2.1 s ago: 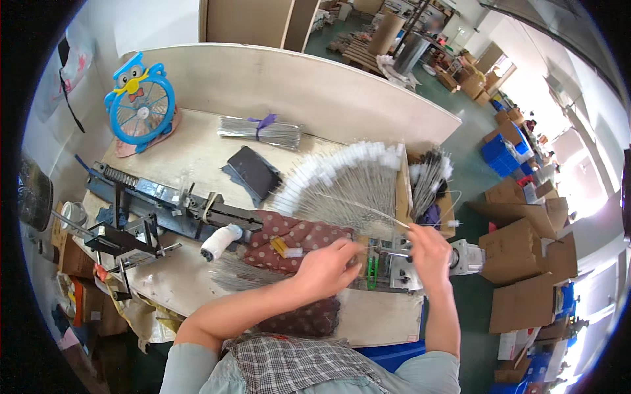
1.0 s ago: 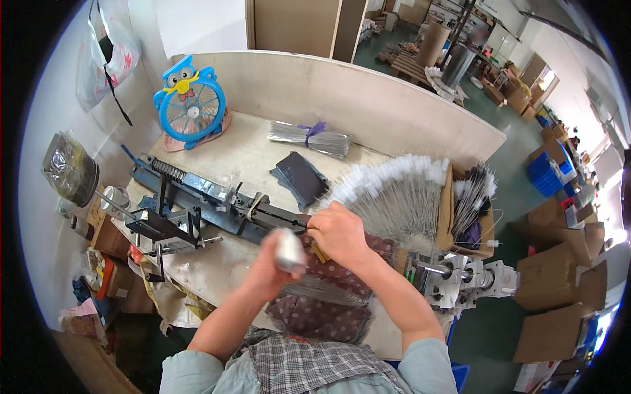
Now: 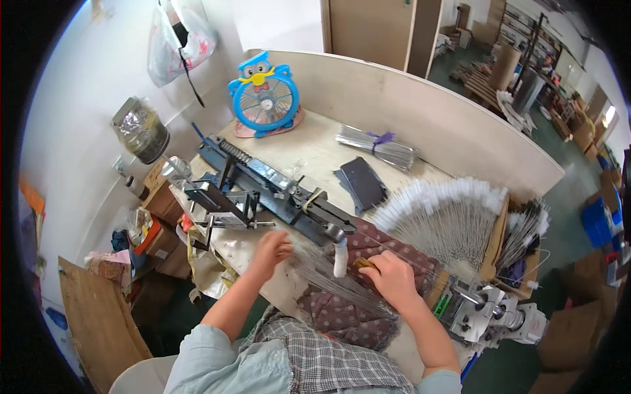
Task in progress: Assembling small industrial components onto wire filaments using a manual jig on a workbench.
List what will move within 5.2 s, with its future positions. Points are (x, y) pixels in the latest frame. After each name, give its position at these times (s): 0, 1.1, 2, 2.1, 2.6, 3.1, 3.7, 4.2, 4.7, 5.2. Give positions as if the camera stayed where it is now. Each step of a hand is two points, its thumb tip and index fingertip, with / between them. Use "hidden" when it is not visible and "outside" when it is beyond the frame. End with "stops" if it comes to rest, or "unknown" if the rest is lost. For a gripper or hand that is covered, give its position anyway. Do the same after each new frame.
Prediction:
small yellow comb tool: (366, 265) (401, 254) (373, 239) (373, 241) (373, 236) (371, 236) (371, 235) (369, 240) (366, 248) (359, 251)
white bristle tuft: hidden (398, 253) (358, 231) (358, 231) (364, 232) (360, 234) (356, 234) (356, 237) (378, 241) (378, 241)
left hand: (281, 233)/(285, 237) (393, 257)/(398, 261) (349, 230)/(369, 241) (348, 231)/(367, 237) (362, 240)/(363, 239) (359, 239)/(363, 240) (365, 241)/(366, 241) (356, 235)/(366, 238) (345, 238)/(364, 241) (200, 229)/(206, 231)
right hand: (362, 269)/(370, 262) (408, 259)/(409, 250) (373, 241)/(376, 235) (368, 244)/(374, 233) (375, 249)/(375, 238) (374, 250)/(376, 237) (376, 252)/(379, 238) (378, 251)/(384, 239) (395, 260)/(397, 251) (394, 312)/(396, 307)

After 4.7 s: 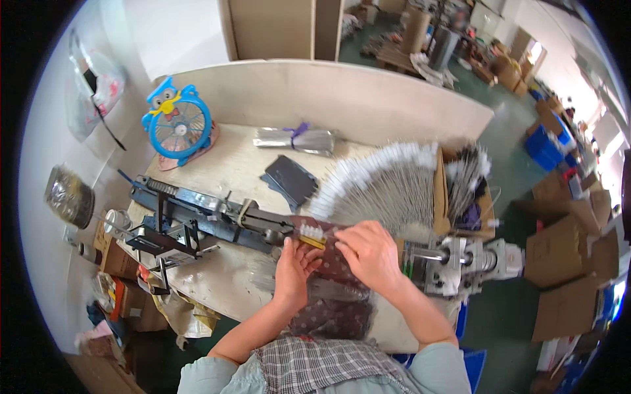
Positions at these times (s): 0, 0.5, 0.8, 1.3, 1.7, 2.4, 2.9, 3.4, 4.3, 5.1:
white-wrapped clamp lever: (292, 261) (292, 261) (292, 261) (298, 261) (250, 242) (250, 242) (250, 242) (286, 254) (290, 257) (295, 257)
thin wire brush stem: (347, 239) (352, 242) (352, 242) (352, 242) (352, 242) (354, 249) (341, 249) (341, 249) (341, 249) (323, 286)
thin wire brush stem: hidden hidden hidden (338, 289) (352, 280) (382, 199) (356, 235) (340, 231) (346, 241) (350, 237)
white bristle tuft: (312, 231) (312, 231) (312, 231) (312, 231) (312, 231) (323, 248) (320, 240) (320, 240) (320, 240) (313, 258)
left hand: (288, 238)/(309, 234) (157, 272)/(164, 272) (154, 277)/(163, 278) (303, 258)/(305, 255) (252, 249)/(274, 263) (393, 251)/(393, 243) (358, 280)/(360, 269) (285, 243)/(296, 259) (298, 263)/(289, 260) (320, 283)/(326, 280)
right hand: (344, 244)/(342, 236) (364, 293)/(365, 288) (376, 294)/(374, 290) (386, 294)/(380, 288) (417, 293)/(415, 289) (407, 229)/(409, 223) (352, 241)/(352, 237) (301, 232)/(305, 230) (357, 256)/(350, 248) (404, 279)/(413, 265)

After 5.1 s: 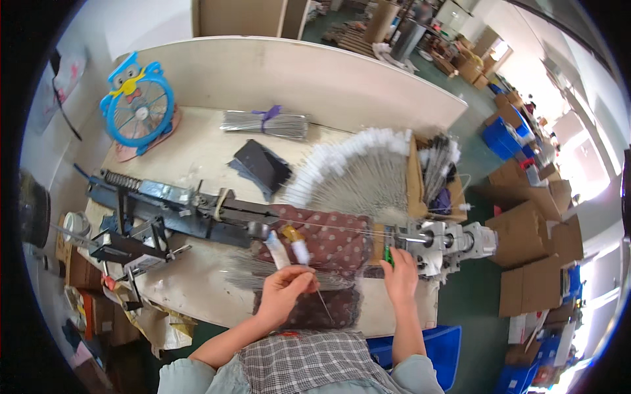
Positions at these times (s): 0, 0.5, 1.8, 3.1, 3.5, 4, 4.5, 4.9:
green-handled snips: (388, 252) (391, 273) (322, 298) (315, 293) (315, 292) (375, 241) (389, 240) (389, 240)
thin wire brush stem: (313, 280) (313, 286) (309, 290) (306, 290) (305, 289) (319, 247) (341, 182) hidden
white bristle tuft: (301, 251) (302, 258) (297, 278) (291, 277) (290, 273) (279, 216) hidden hidden
left hand: (306, 276)/(311, 272) (307, 281)/(311, 273) (309, 293)/(313, 285) (305, 293)/(309, 285) (303, 292)/(305, 284) (301, 240)/(303, 234) (323, 185)/(317, 174) (197, 269)/(205, 267)
right hand: (385, 263)/(393, 248) (390, 285)/(392, 271) (321, 301)/(327, 289) (316, 296)/(322, 287) (316, 297)/(322, 287) (368, 247)/(378, 238) (333, 270)/(331, 263) (294, 238)/(299, 231)

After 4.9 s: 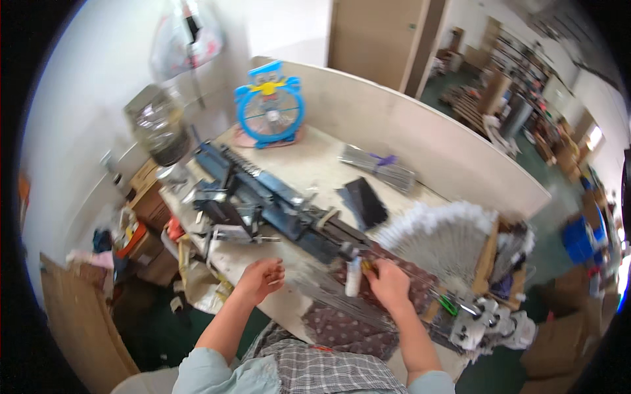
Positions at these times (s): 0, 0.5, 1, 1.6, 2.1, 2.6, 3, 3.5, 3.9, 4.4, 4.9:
small yellow comb tool: (369, 267) (376, 289) (408, 274) (382, 253) (384, 259) (384, 256) (384, 255) (379, 258) stops
white bristle tuft: hidden hidden (399, 267) (382, 253) stops
left hand: (272, 260)/(278, 262) (259, 245)/(263, 248) (386, 276)/(391, 280) (371, 262)/(375, 266) (361, 254)/(380, 261) (366, 260)/(372, 263) (370, 263)/(375, 262) (362, 257)/(374, 257) (369, 258)/(378, 257) stops
right hand: (368, 272)/(374, 267) (378, 294)/(384, 287) (414, 279)/(415, 271) (390, 258)/(392, 251) (384, 265)/(387, 257) (381, 268)/(383, 255) (382, 270)/(383, 256) (378, 267)/(382, 251) (384, 269)/(389, 255) stops

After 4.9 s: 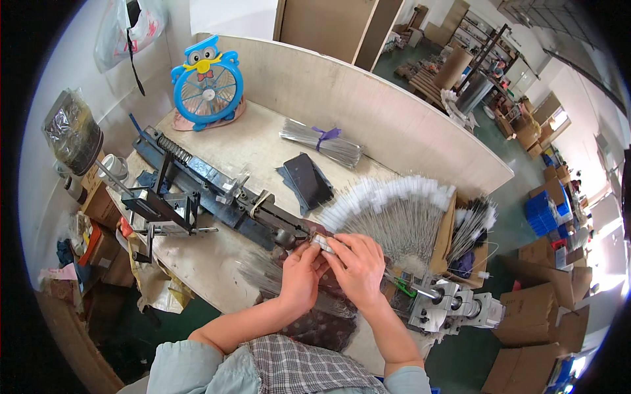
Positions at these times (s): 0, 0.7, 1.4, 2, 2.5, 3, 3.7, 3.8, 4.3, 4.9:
white-wrapped clamp lever: (304, 266) (304, 266) (304, 266) (314, 270) (269, 247) (269, 247) (265, 248) (289, 260) (299, 268) (292, 265)
small yellow comb tool: (322, 242) (322, 254) (314, 255) (314, 255) (314, 255) (314, 255) (314, 255) (314, 255) (314, 255) (315, 267)
thin wire brush stem: hidden (357, 264) (360, 261) (360, 261) (360, 261) (366, 236) hidden hidden hidden hidden
thin wire brush stem: hidden hidden hidden (330, 304) (392, 283) (379, 271) (359, 263) (357, 262) (348, 259) (348, 256)
white bristle tuft: (321, 242) (334, 247) (334, 247) (334, 247) (334, 247) hidden hidden hidden hidden hidden
black metal feeder lever: (148, 249) (148, 249) (131, 234) (149, 249) stops
left hand: (313, 245)/(322, 242) (301, 247)/(316, 245) (125, 236)/(133, 239) (321, 271)/(321, 266) (326, 298)/(330, 310) (358, 251)/(360, 247) (259, 242)/(275, 256) (284, 249)/(293, 264) (306, 259)/(306, 267) (199, 234)/(205, 240)
right hand: (329, 254)/(333, 241) (350, 269)/(354, 261) (342, 303)/(345, 302) (363, 312)/(363, 304) (435, 307)/(437, 298) (406, 274)/(407, 269) (308, 241)/(312, 239) (309, 242)/(312, 239) (332, 272)/(334, 263) (314, 272)/(321, 266)

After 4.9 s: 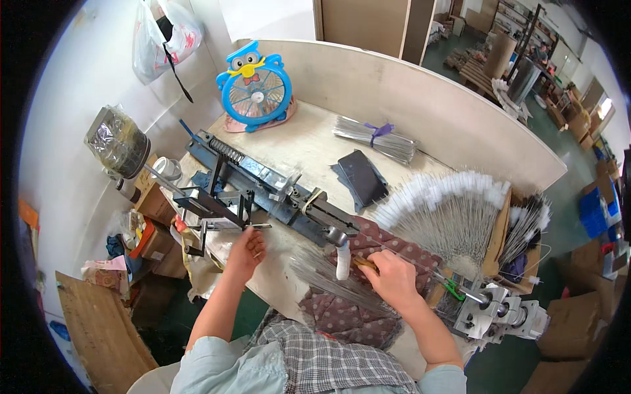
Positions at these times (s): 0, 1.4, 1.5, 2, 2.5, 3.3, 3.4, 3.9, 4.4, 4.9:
small yellow comb tool: (366, 264) (380, 231) (375, 235) (378, 246) (375, 239) (375, 241) (376, 242) (376, 239) (376, 240) (369, 249)
left hand: (253, 229)/(259, 235) (366, 241)/(370, 245) (365, 241)/(369, 246) (352, 234)/(373, 241) (362, 241)/(368, 240) (365, 245)/(367, 244) (366, 246)/(369, 244) (360, 242)/(367, 241) (369, 244)/(370, 245) (333, 235)/(365, 243)
right hand: (364, 269)/(372, 263) (389, 239)/(392, 230) (384, 240)/(387, 232) (373, 250)/(380, 236) (376, 251)/(377, 238) (379, 251)/(384, 234) (380, 253)/(384, 237) (377, 252)/(379, 238) (381, 253)/(384, 240) (393, 265)/(397, 255)

